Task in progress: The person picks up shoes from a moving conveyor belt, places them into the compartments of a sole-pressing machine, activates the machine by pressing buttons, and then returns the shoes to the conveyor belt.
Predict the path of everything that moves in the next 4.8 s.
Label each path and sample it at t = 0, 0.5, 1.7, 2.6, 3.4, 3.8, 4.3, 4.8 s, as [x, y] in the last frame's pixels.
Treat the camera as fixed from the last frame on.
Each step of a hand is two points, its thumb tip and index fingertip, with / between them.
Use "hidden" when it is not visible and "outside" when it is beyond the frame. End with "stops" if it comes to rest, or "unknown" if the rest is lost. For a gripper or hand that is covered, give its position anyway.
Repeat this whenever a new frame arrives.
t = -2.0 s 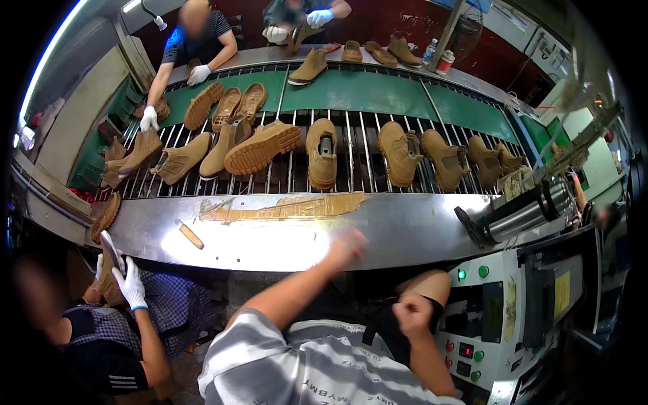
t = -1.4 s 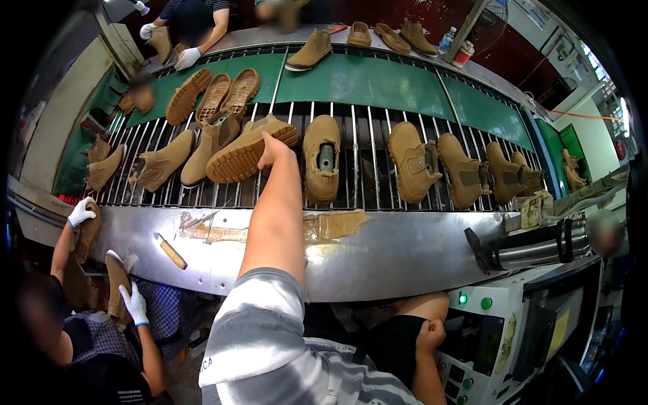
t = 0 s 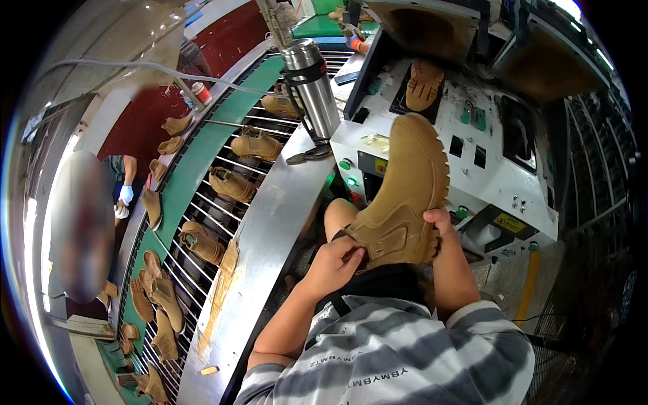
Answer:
tan ankle boot: [403, 197] [392, 196] [445, 190] [540, 137] [522, 130] stops
left hand: [357, 251]/[359, 251] [366, 241]/[361, 217] [420, 229]/[425, 204] [394, 242]/[396, 242] [406, 241]/[406, 243] [406, 242]/[406, 243] [407, 245]/[405, 245] [458, 231]/[459, 232]
right hand: [422, 215]/[406, 186] [399, 228]/[406, 159] [454, 233]/[467, 179] [544, 144]/[559, 124] [521, 117]/[534, 112] [517, 122]/[528, 117] [524, 150]/[530, 141] [532, 252]/[529, 259]

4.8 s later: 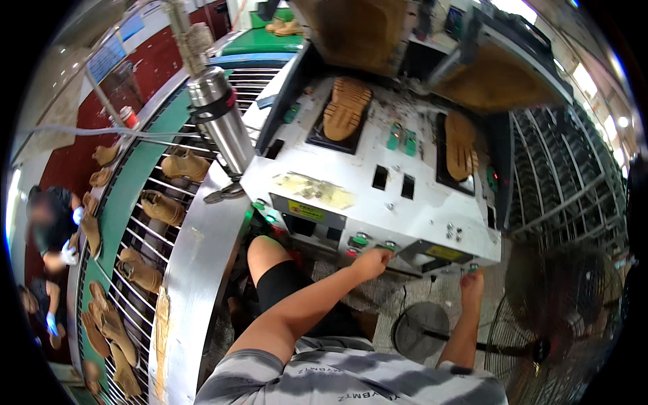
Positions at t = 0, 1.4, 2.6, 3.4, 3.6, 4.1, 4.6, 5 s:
tan ankle boot: [345, 108] [344, 91] [131, 291] [141, 282] stops
tan ankle boot: [92, 339] [92, 339] [92, 339] [97, 327] [94, 326] [97, 318] [204, 301] [253, 249]
left hand: [388, 260]/[389, 260] [235, 277]/[250, 265] [145, 293]/[135, 300] [105, 334]/[107, 347] [97, 332]/[102, 345] [94, 334]/[102, 341] [164, 297]/[181, 298] [236, 313]/[238, 311]
right hand: [474, 270]/[470, 277] [359, 72]/[372, 60] [219, 302]/[206, 294] [200, 322]/[200, 317] [204, 322]/[205, 320] [170, 319]/[147, 302] [256, 320]/[235, 255] [274, 265]/[266, 222]

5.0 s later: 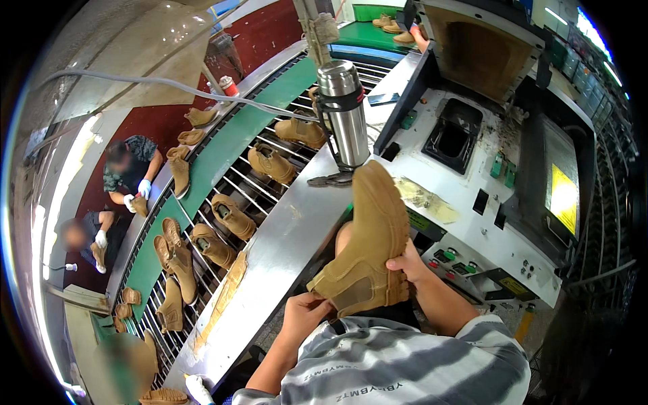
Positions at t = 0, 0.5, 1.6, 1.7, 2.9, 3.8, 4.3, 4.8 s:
tan ankle boot: [367, 246] [345, 247] [360, 250] [360, 249] [410, 198] [459, 126] stops
left hand: [324, 299]/[326, 298] [323, 288]/[318, 276] [326, 290]/[327, 281] [326, 290]/[326, 280] [302, 261]/[303, 261] [285, 281]/[288, 282] [282, 278]/[283, 280] [281, 279]/[282, 280]
right hand: [383, 265]/[379, 222] [359, 268]/[352, 239] [373, 250]/[368, 224] [376, 246]/[367, 223] [442, 191]/[423, 185] [459, 119]/[483, 119] [449, 132]/[462, 124] [447, 137]/[459, 124]

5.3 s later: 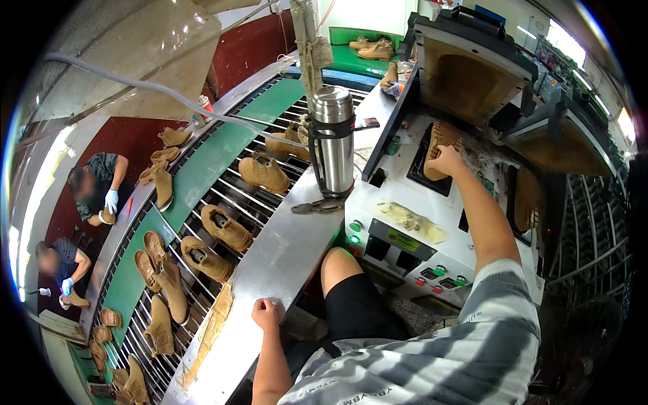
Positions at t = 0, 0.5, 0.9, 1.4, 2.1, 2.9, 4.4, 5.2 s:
tan ankle boot: [526, 198] [526, 198] [528, 191] [528, 195] [444, 259] [226, 344] stops
left hand: [266, 298]/[269, 301] [259, 275]/[269, 273] [327, 224]/[345, 226] [253, 294]/[262, 287] [315, 315]/[305, 283] [247, 359]/[229, 359] [247, 363]/[231, 365] [247, 363]/[230, 365]
right hand: [429, 163]/[440, 147] [447, 174]/[456, 159] [519, 210]/[536, 201] [530, 202]/[548, 192] [416, 266]/[417, 247] [331, 264]/[329, 248] [328, 258]/[338, 246] [329, 257]/[339, 245]

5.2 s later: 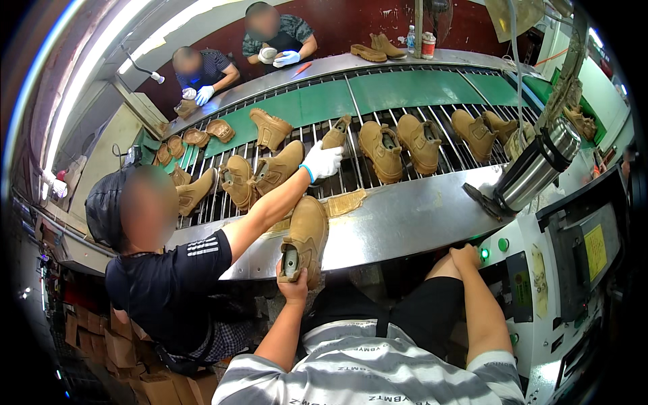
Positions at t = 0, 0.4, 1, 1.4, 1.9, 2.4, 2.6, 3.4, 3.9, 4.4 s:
tan ankle boot: [304, 241] [304, 240] [315, 157] [335, 157] [341, 155] stops
tan ankle boot: [270, 129] [270, 129] [270, 129] [270, 129] [270, 129] [279, 121] [274, 124] [280, 122] [281, 122] [312, 195]
left hand: [304, 269]/[288, 258] [303, 268]/[289, 256] [312, 157]/[305, 154] [335, 184]/[321, 172] [309, 184]/[309, 182] [288, 148]/[291, 159] [281, 151]/[284, 161] [287, 154]/[285, 164] [281, 149]/[281, 157] [285, 169]/[278, 183]
right hand: [453, 249]/[466, 248] [453, 250]/[466, 249] [454, 250]/[465, 249] [456, 252]/[465, 253] [453, 248]/[464, 247] [481, 254]/[481, 261] [485, 256]/[486, 264] [473, 259]/[475, 260] [472, 254]/[475, 254] [437, 285]/[435, 285]

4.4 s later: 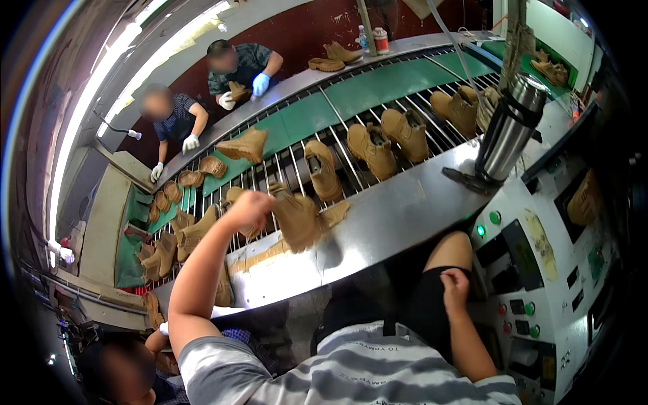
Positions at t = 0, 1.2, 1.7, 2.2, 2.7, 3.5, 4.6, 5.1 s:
tan ankle boot: [297, 218] [507, 294] [582, 344] hidden [613, 299] hidden [613, 308] [613, 308]
left hand: [273, 197]/[269, 212] [425, 309]/[437, 300] [514, 333]/[533, 321] [480, 294]/[478, 294] [480, 288]/[477, 288] [481, 292]/[478, 290] [506, 318]/[502, 317] [375, 241]/[378, 247]
right hand: [443, 273]/[442, 273] [505, 304]/[484, 263] [555, 364]/[590, 330] unknown

